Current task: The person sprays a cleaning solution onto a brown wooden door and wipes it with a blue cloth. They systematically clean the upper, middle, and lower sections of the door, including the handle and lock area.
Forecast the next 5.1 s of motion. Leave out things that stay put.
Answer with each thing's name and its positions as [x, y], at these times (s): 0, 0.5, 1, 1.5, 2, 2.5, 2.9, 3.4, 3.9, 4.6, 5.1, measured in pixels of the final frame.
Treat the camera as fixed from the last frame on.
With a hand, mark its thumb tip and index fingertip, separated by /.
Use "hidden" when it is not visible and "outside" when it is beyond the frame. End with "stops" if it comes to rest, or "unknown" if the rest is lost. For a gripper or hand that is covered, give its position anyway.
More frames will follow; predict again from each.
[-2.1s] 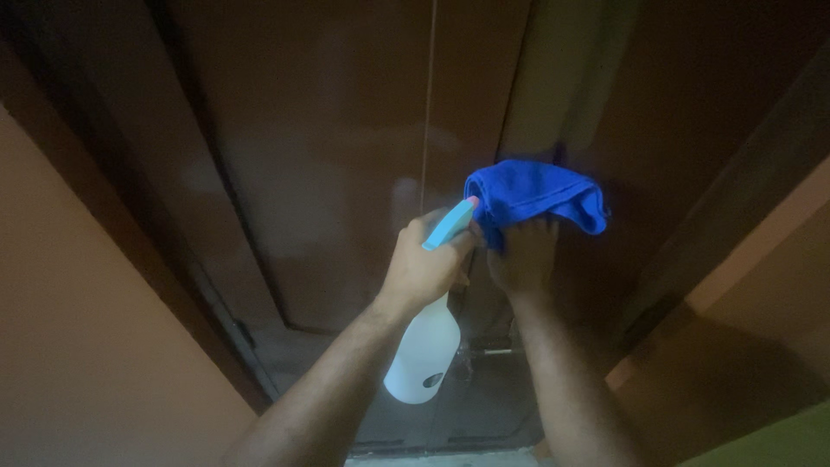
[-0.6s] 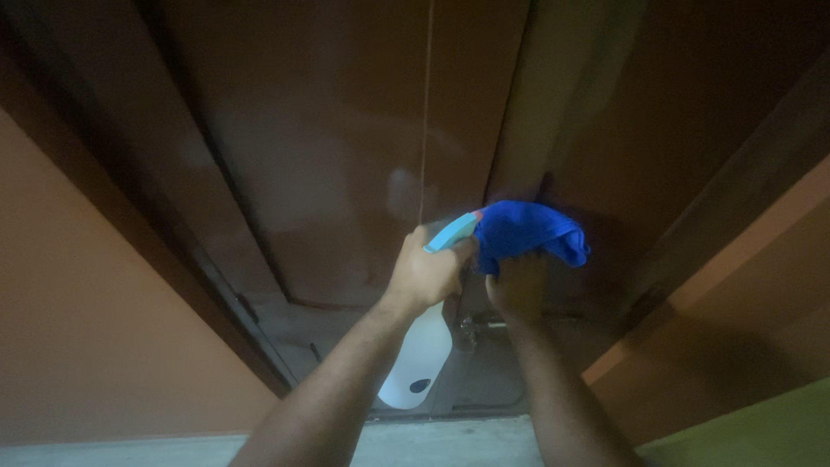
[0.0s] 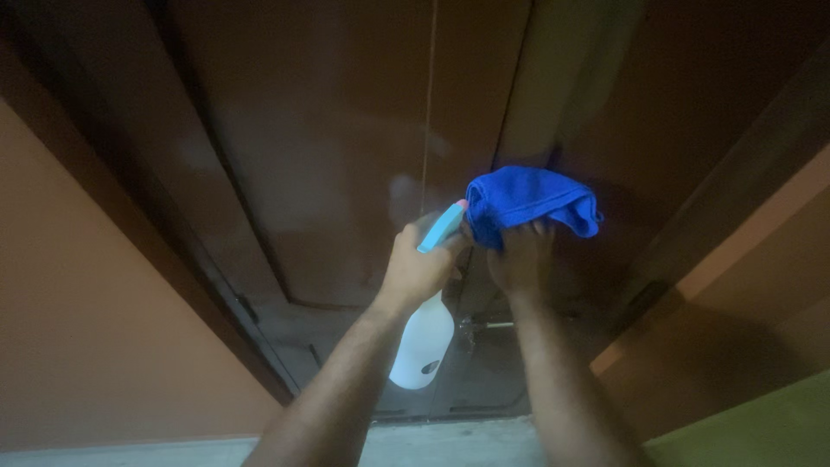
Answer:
white spray bottle with blue nozzle: [427, 317] [434, 331] [426, 348] [431, 343] [425, 336] [422, 343] [421, 347] [424, 350] [424, 350] [425, 355] [425, 366]
blue cloth: [530, 200] [521, 222] [517, 247] [511, 231] [507, 237] [502, 253] [538, 237] [504, 238] [498, 261] [505, 252] [523, 234]
left hand: [464, 235]/[460, 220] [459, 249]/[462, 243] [449, 263]/[452, 258] [449, 267]/[454, 259] [447, 255]/[446, 254] [442, 273]/[449, 263] [448, 275]/[449, 269] [445, 279]/[448, 273] [445, 278]/[451, 275] [458, 283]/[460, 279] [451, 301]/[440, 300]
right hand: [493, 234]/[495, 203] [480, 248]/[485, 223] [480, 273]/[488, 253] [471, 263]/[480, 243] [460, 265]/[471, 245] [462, 287]/[476, 268] [513, 251]/[529, 222] [474, 271]/[466, 236] [460, 299]/[466, 260] [476, 277]/[485, 238] [500, 251]/[502, 217]

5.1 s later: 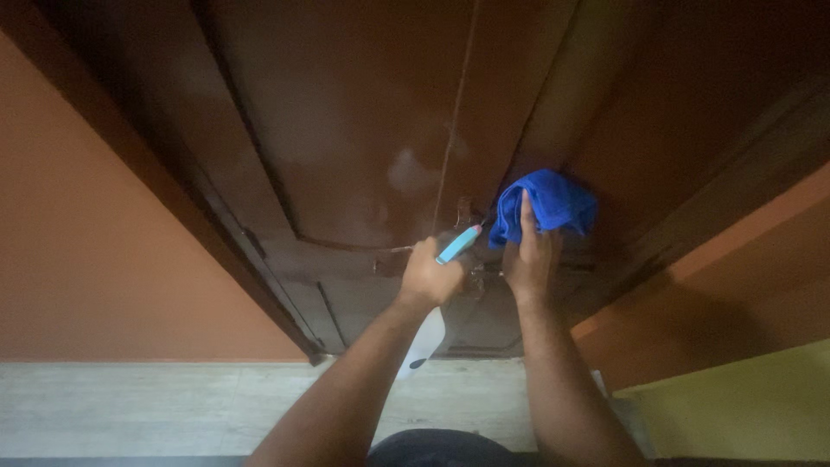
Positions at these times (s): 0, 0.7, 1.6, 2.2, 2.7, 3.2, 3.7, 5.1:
blue cloth: [545, 205] [530, 225] [527, 231] [538, 212] [529, 231] [513, 218] [510, 232] [509, 234]
left hand: [462, 261]/[452, 258] [468, 252]/[466, 235] [460, 250]/[455, 236] [460, 250]/[440, 229] [451, 254]/[434, 235] [456, 252]/[454, 233] [454, 252]/[453, 236] [449, 256]/[453, 245]
right hand: [518, 218]/[526, 185] [500, 247]/[500, 211] [505, 261]/[499, 218] [504, 241]/[505, 200] [496, 248]/[494, 228] [502, 248]/[475, 218] [470, 255]/[475, 228] [483, 254]/[480, 227]

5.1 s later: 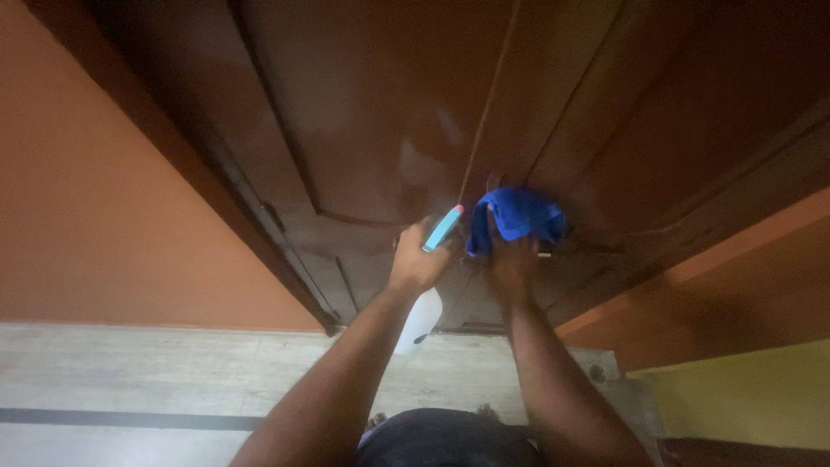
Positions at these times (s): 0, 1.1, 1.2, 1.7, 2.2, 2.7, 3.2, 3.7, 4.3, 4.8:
white spray bottle with blue nozzle: [423, 298] [430, 313] [429, 313] [427, 315] [421, 319] [421, 319] [426, 326] [428, 332] [432, 342] [432, 345]
blue cloth: [517, 217] [540, 222] [540, 221] [526, 231] [519, 242] [529, 224] [525, 258] [529, 256] [529, 259] [501, 261]
left hand: [452, 239]/[457, 227] [455, 268]/[444, 251] [452, 273]/[441, 256] [461, 263]/[448, 248] [459, 261]/[446, 261] [459, 263]/[449, 256] [458, 274]/[451, 255] [456, 282]/[439, 274] [466, 284]/[458, 271] [462, 288]/[461, 277]
right hand: [489, 236]/[487, 208] [519, 251]/[533, 216] [523, 256]/[528, 211] [503, 253]/[494, 218] [495, 261]/[490, 230] [501, 248]/[491, 214] [499, 287]/[489, 251] [503, 284]/[496, 248] [495, 276]/[497, 249] [482, 288]/[481, 263]

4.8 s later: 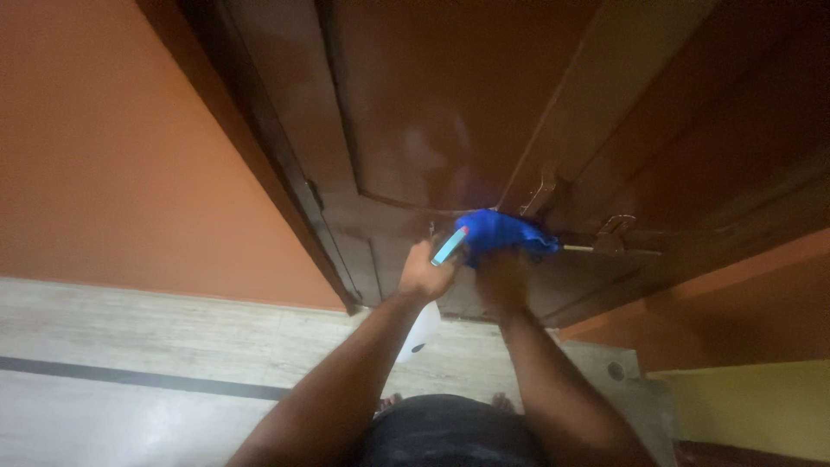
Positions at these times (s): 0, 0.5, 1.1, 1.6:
blue cloth: [502, 233] [524, 238] [514, 231] [499, 227]
right hand: [481, 259]/[482, 234] [513, 267]/[504, 239] [499, 262]/[494, 243] [486, 265]/[479, 238]

